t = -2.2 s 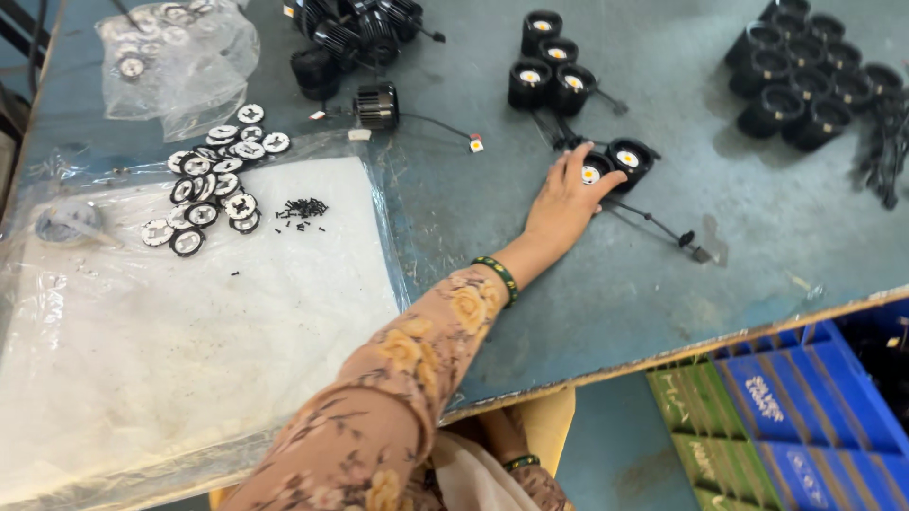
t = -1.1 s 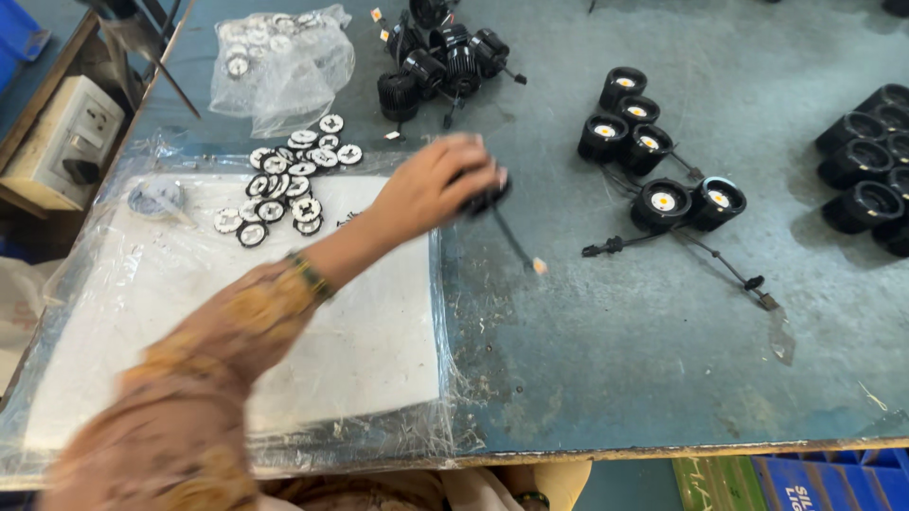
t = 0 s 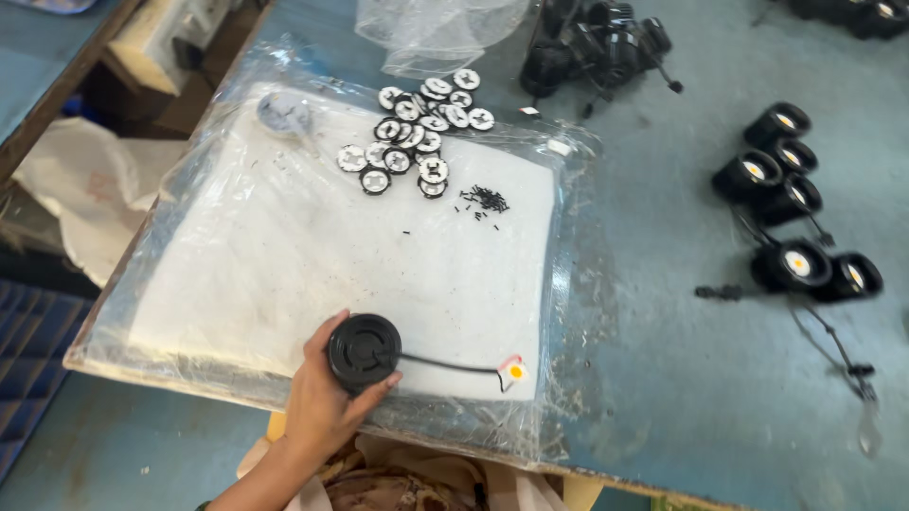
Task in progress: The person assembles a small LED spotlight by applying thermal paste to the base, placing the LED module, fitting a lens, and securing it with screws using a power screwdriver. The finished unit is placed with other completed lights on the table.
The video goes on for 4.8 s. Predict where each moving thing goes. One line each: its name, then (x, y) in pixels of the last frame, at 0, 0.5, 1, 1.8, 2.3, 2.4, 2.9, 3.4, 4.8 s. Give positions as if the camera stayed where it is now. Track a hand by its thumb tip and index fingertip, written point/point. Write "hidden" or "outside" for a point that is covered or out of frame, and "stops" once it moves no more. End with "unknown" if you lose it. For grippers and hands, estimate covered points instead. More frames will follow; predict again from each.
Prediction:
black finned spotlight housing with wired LED: (364, 352) (473, 338) (498, 360) (496, 370) (507, 393) (510, 393) (515, 390) (511, 360) (546, 380)
left hand: (395, 370)/(344, 309) (493, 373)/(472, 300) (471, 397)/(472, 312) (461, 400)/(468, 340) (468, 420)/(460, 384) (470, 420)/(461, 385) (479, 419)/(465, 389) (478, 395)/(478, 374) (509, 405)/(512, 417)
right hand: (465, 456)/(464, 445) (512, 493)/(523, 474) (459, 385)/(538, 320) (484, 394)/(525, 327) (498, 424)/(540, 375) (504, 425)/(544, 378) (517, 417)/(537, 385) (551, 363)/(535, 338) (588, 395)/(573, 362)

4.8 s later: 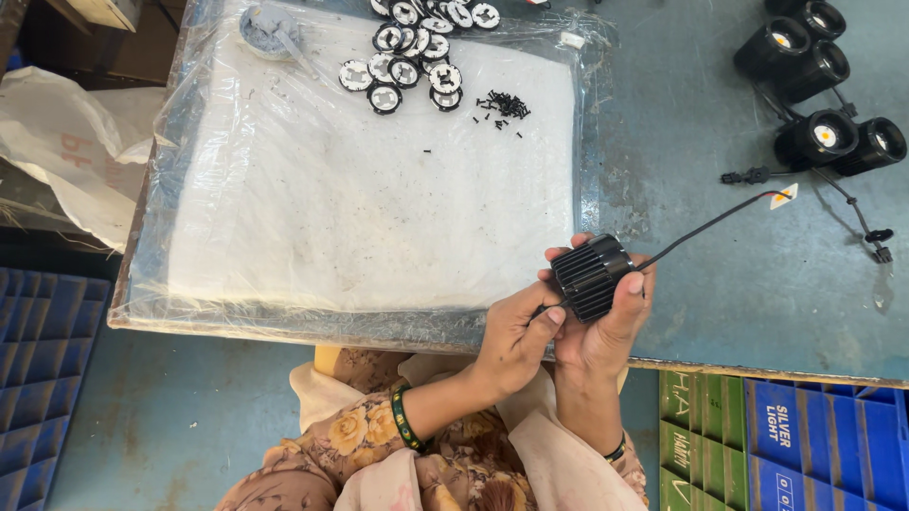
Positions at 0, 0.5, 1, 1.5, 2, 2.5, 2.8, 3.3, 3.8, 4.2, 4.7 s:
black finned spotlight housing with wired LED: (592, 277) (592, 278) (592, 281) (586, 302) (534, 330) (559, 328) (576, 336) (575, 362) (547, 371) (544, 364) (517, 326)
left hand: (556, 306)/(558, 318) (551, 320)/(545, 326) (541, 331)/(532, 337) (529, 350)/(517, 350) (505, 359)/(517, 326) (522, 364)/(532, 351) (525, 376)/(524, 380) (498, 401)/(496, 402) (467, 407)/(471, 399) (462, 406)/(464, 402) (439, 375)/(436, 350)
right hand: (640, 281)/(615, 258) (642, 285)/(610, 262) (639, 290)/(620, 251) (581, 333)/(619, 257) (478, 384)/(557, 272) (529, 363)/(553, 280) (561, 362)/(572, 286) (542, 387)/(584, 305) (508, 393)/(562, 317) (506, 385)/(557, 314) (497, 321)/(533, 287)

